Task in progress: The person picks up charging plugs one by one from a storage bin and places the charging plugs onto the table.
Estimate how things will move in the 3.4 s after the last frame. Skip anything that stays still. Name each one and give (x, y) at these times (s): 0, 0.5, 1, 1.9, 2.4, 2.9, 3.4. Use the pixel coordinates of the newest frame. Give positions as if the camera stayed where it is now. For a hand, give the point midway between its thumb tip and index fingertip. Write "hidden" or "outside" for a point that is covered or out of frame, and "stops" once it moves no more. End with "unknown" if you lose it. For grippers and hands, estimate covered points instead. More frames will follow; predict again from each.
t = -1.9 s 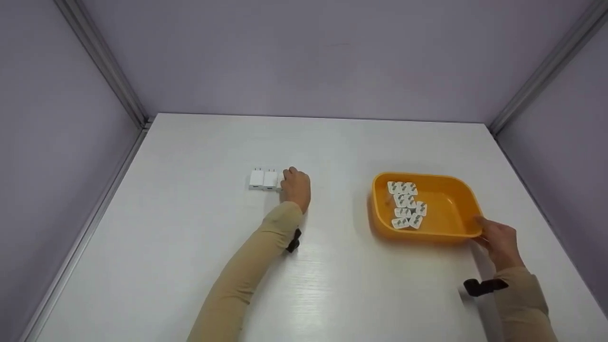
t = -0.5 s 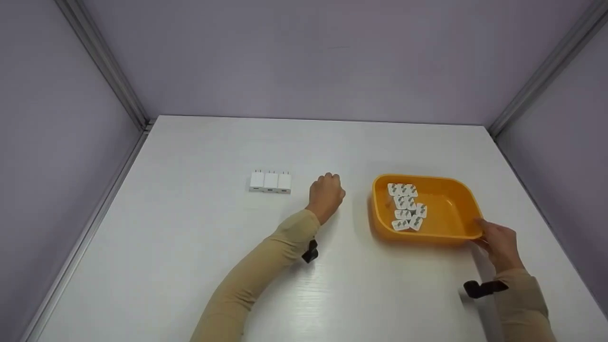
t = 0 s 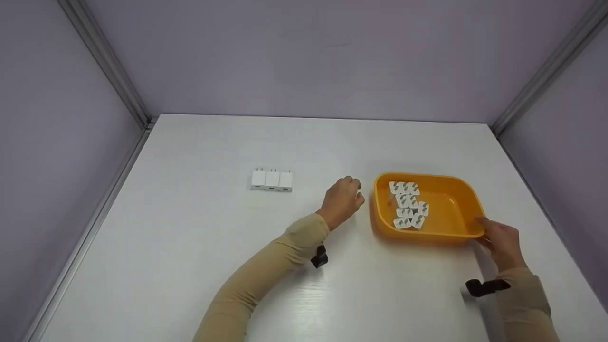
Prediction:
left hand: (358, 190) (370, 193) (384, 205) (397, 220) stops

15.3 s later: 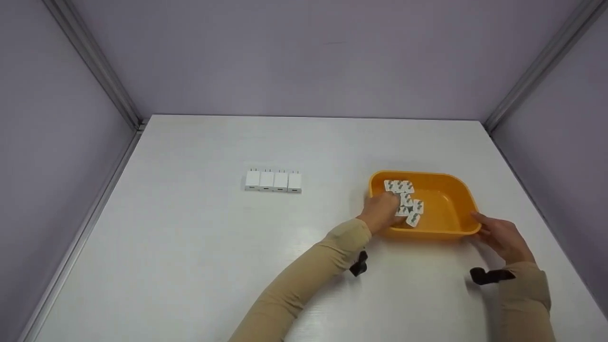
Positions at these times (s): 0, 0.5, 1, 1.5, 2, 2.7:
white charging plug: (402, 212) (402, 213) (401, 214) (402, 211) (403, 208) (400, 199)
left hand: (400, 211) (400, 212) (401, 215) (401, 210) (402, 206) (399, 196)

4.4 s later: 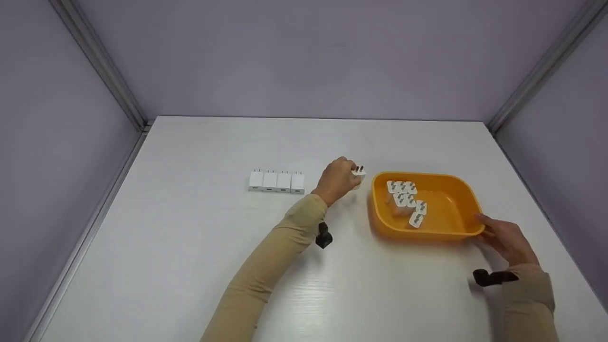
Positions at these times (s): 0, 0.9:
white charging plug: (357, 177) (325, 181)
left hand: (357, 172) (326, 174)

